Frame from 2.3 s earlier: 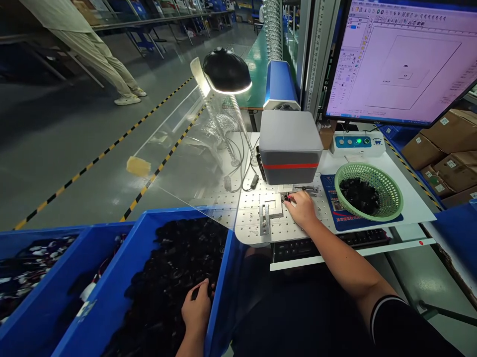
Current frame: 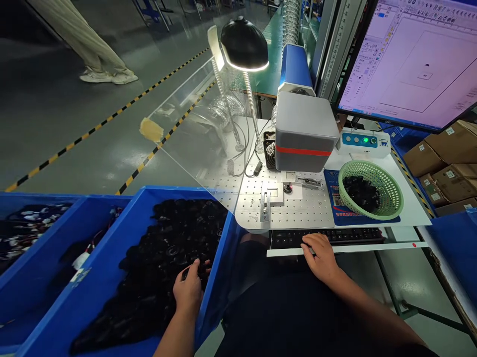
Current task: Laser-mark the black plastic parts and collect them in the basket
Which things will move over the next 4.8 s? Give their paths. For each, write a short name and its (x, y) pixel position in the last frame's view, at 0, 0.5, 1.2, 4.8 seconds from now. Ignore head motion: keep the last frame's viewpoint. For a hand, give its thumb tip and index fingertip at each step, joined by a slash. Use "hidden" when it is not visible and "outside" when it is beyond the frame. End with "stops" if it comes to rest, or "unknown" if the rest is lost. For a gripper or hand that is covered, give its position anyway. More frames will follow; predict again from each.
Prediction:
right hand: (305, 244)/(299, 241) (308, 208)/(305, 206) (307, 209)/(304, 208) unknown

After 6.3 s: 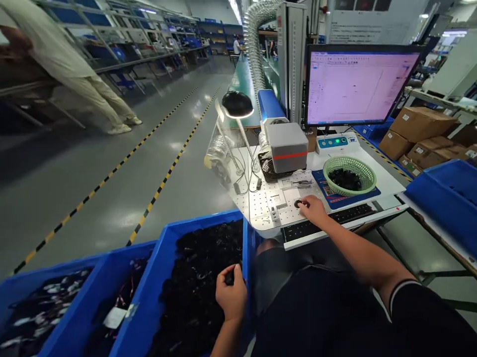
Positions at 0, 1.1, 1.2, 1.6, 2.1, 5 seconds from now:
small black plastic part: (299, 203) (288, 193) stops
small black plastic part: (230, 278) (230, 283) (229, 284) (229, 284) (228, 283) (218, 282)
left hand: (240, 266)/(238, 267) (234, 274)/(233, 279) (234, 275)/(234, 280) (235, 273)/(232, 279) (234, 272)/(232, 278) (222, 278)/(218, 277)
right hand: (301, 205)/(300, 205) (286, 194)/(289, 196) (286, 194)/(288, 195) (286, 193)/(288, 194) (286, 193)/(288, 194) (305, 199)/(304, 202)

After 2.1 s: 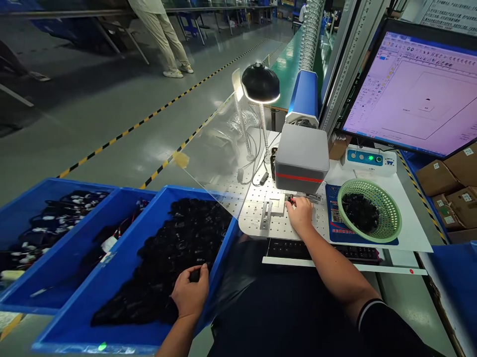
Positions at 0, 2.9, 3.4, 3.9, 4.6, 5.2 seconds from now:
small black plastic part: (195, 275) (186, 268) hidden hidden (270, 253) (287, 215)
left hand: (204, 266)/(201, 269) (193, 263)/(191, 261) unknown
right hand: (288, 202)/(290, 203) (306, 217)/(304, 219) (292, 203)/(292, 198) (297, 201)/(296, 202) (277, 249)/(276, 248) (287, 215)/(288, 216)

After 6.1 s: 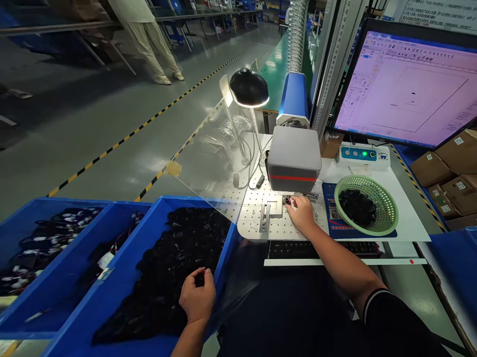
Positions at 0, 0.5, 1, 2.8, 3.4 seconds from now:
right hand: (288, 205)/(289, 200) (286, 204)/(286, 200) (288, 204)/(288, 201) (300, 253)/(295, 248) (303, 218)/(301, 217)

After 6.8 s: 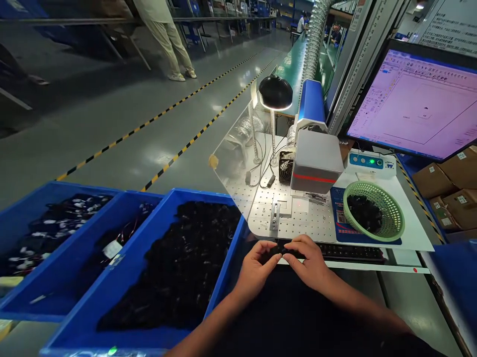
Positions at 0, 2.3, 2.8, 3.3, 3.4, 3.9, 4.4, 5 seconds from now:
small black plastic part: (280, 249) (296, 199) stops
right hand: (285, 254)/(282, 250) (290, 202)/(295, 201) (292, 202)/(296, 200) (294, 204)/(296, 201) stops

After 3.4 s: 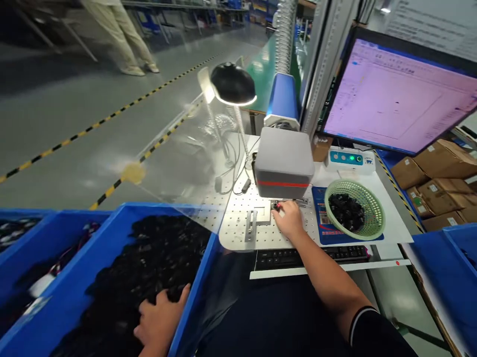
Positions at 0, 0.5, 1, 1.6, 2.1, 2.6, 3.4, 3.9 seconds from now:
left hand: (188, 286)/(168, 292) (186, 283)/(162, 294) (188, 285)/(162, 294) (184, 282)/(163, 294) (184, 283)/(163, 294) (185, 282)/(163, 294) (189, 287)/(176, 276) (188, 286)/(179, 281)
right hand: (274, 210)/(276, 207) (275, 210)/(275, 206) (275, 210)/(275, 206) (274, 210)/(276, 206) (283, 228)/(284, 222) (292, 275)/(288, 266) (301, 231)/(301, 228) (301, 231)/(299, 228)

